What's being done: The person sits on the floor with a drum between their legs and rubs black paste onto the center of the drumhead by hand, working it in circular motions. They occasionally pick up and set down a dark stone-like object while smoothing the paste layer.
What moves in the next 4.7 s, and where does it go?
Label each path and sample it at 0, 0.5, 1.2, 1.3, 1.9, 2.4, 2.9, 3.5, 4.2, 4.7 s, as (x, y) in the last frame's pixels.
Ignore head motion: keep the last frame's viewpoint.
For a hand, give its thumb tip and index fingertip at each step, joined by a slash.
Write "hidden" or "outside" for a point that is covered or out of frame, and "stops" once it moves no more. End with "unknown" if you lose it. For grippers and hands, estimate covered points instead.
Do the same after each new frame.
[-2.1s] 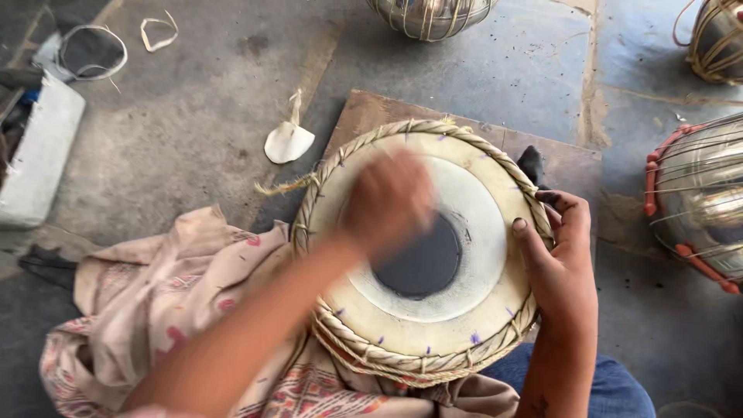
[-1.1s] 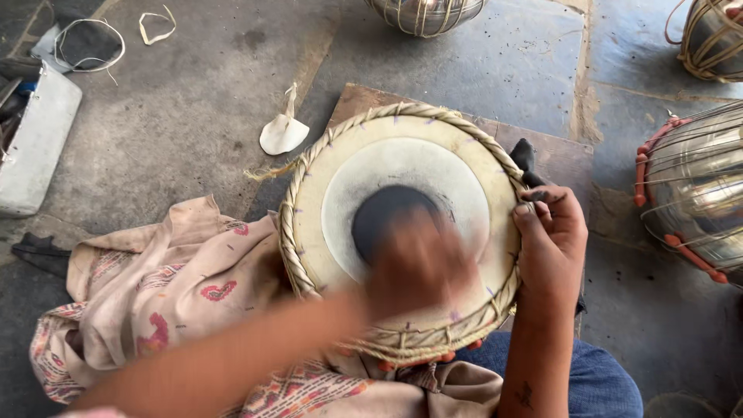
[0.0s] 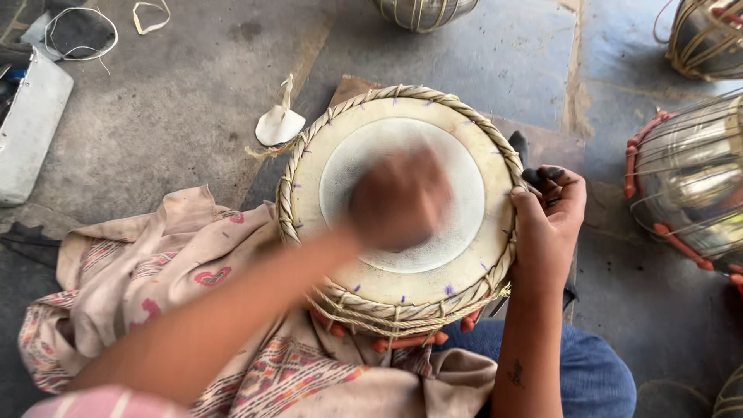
left hand: (443, 206)/(435, 193) (407, 135)/(398, 124) (398, 127)/(390, 82) (425, 199)/(425, 155) (401, 123)/(388, 77) (456, 224)/(458, 179) (422, 139)/(414, 91) (439, 238)/(439, 191) (444, 262)/(444, 212) (411, 184)/(396, 138)

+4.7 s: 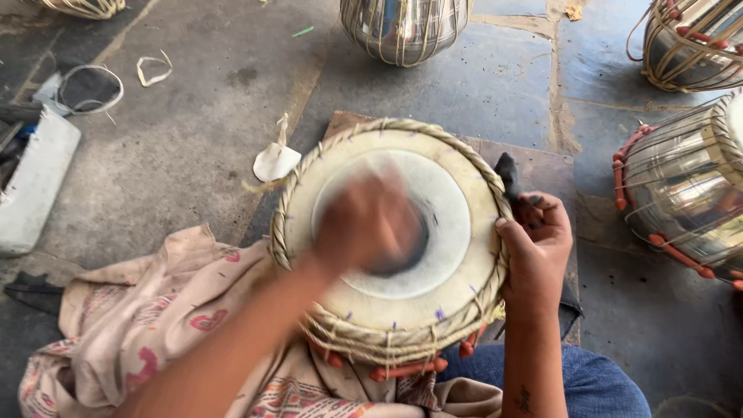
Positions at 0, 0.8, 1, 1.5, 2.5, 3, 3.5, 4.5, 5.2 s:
smooth black polishing stone: hidden hidden hidden hidden hidden hidden (428, 299) (392, 285) (400, 238)
left hand: (403, 210)/(386, 167) (383, 157)/(352, 121) (472, 319)/(458, 267) (394, 175)/(368, 140) (447, 279)/(432, 238) (430, 232)/(422, 196) (465, 299)/(459, 225) (342, 190)/(342, 164) (345, 188)/(340, 156)
right hand: (502, 221)/(523, 198) (507, 222)/(502, 172) (509, 224)/(505, 178) (509, 223)/(506, 182) (511, 228)/(513, 191) (515, 224)/(518, 186) (516, 247)/(524, 221) (368, 292)/(387, 248) (389, 247)/(416, 212)

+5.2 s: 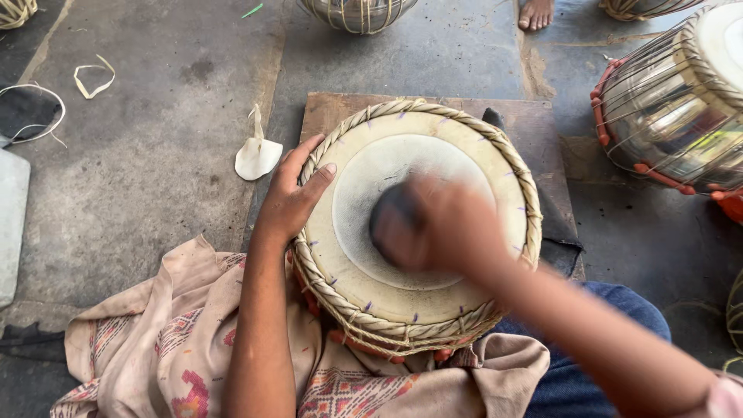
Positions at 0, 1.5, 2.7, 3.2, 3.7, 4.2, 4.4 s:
smooth black polishing stone: (402, 209) (468, 128) (476, 124) (441, 209) (400, 308) (456, 168) (398, 317)
left hand: (333, 168)/(319, 136) (322, 160)/(328, 142) (319, 160)/(323, 140) (320, 162)/(325, 142) (321, 164)/(325, 144) (323, 165)/(328, 142) (336, 171)/(320, 144)
right hand: (392, 221)/(412, 180) (423, 155)/(449, 136) (430, 176)/(443, 158) (390, 239)/(403, 197) (375, 292)/(389, 241) (427, 166)/(450, 142) (400, 240)/(418, 206)

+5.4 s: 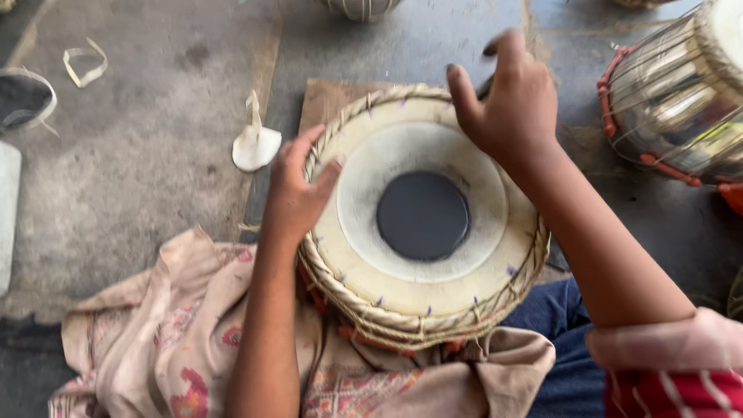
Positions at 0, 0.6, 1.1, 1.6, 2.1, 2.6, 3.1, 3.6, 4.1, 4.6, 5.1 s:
smooth black polishing stone: (488, 91) (393, 284) (407, 86) (394, 297) hidden hidden hidden hidden hidden hidden hidden
left hand: (344, 152)/(324, 123) (331, 157)/(317, 132) (315, 145)/(310, 126) (312, 147)/(315, 125) (446, 279)/(425, 268) (440, 206)/(424, 210) (430, 165)/(417, 163) (403, 108)/(392, 103) (483, 232)/(479, 217) (396, 127)/(389, 107) (404, 126)/(398, 97)
right hand: (431, 131)/(459, 106) (366, 283)/(371, 207) (368, 116)/(408, 51) (360, 323)/(355, 222) (615, 204)/(634, 149) (498, 176)/(531, 144) (515, 185)/(534, 156) (517, 186)/(538, 149) (518, 185)/(540, 153) stops

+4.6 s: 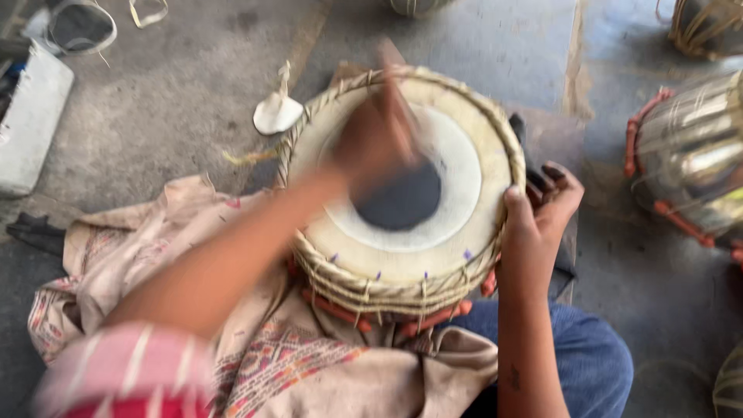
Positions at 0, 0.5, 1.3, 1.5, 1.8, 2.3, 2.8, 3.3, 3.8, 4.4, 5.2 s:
left hand: (403, 116)/(400, 94) (412, 117)/(411, 87) (457, 216)/(459, 202) (385, 62)/(380, 48) (410, 114)/(405, 100) (425, 154)/(419, 142) (434, 159)/(428, 148) (392, 106)/(381, 100) (436, 195)/(426, 187) (455, 197)/(442, 190) (457, 167)/(443, 102)
right hand: (515, 196)/(547, 166) (517, 196)/(545, 171) (516, 199)/(543, 176) (518, 195)/(546, 172) (514, 197)/(552, 170) (515, 202)/(547, 186) (513, 199)/(537, 189) (515, 199)/(539, 188) (515, 201)/(549, 185) (515, 201)/(558, 182) (458, 226)/(478, 205)

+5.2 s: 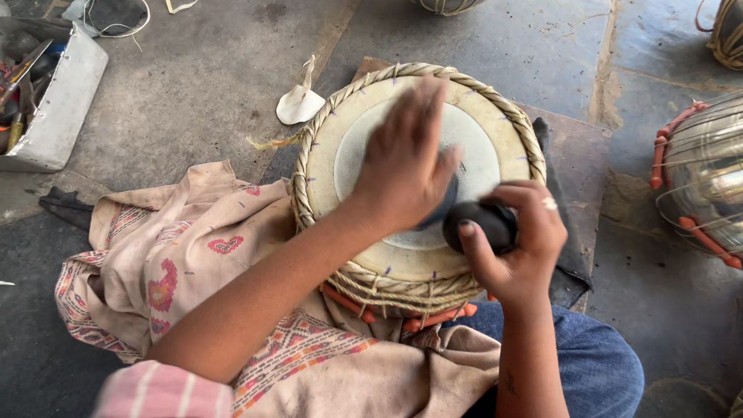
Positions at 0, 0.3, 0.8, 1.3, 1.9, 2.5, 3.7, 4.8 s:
smooth black polishing stone: (478, 229) (497, 232) (500, 236) (500, 236) (501, 236) (520, 245) (514, 246) (491, 247)
left hand: (477, 163)/(467, 95) (465, 142)/(464, 85) (455, 218)/(438, 147) (452, 262)/(453, 195) (457, 273)/(467, 204) (441, 158)/(431, 101) (451, 216)/(434, 141) (442, 240)/(427, 166)
right hand: (474, 223)/(496, 203) (505, 212)/(516, 205) (511, 220)/(517, 212) (512, 221)/(519, 215) (514, 222)/(522, 216) (554, 244)/(552, 226) (547, 242)/(545, 223) (493, 229)/(492, 215)

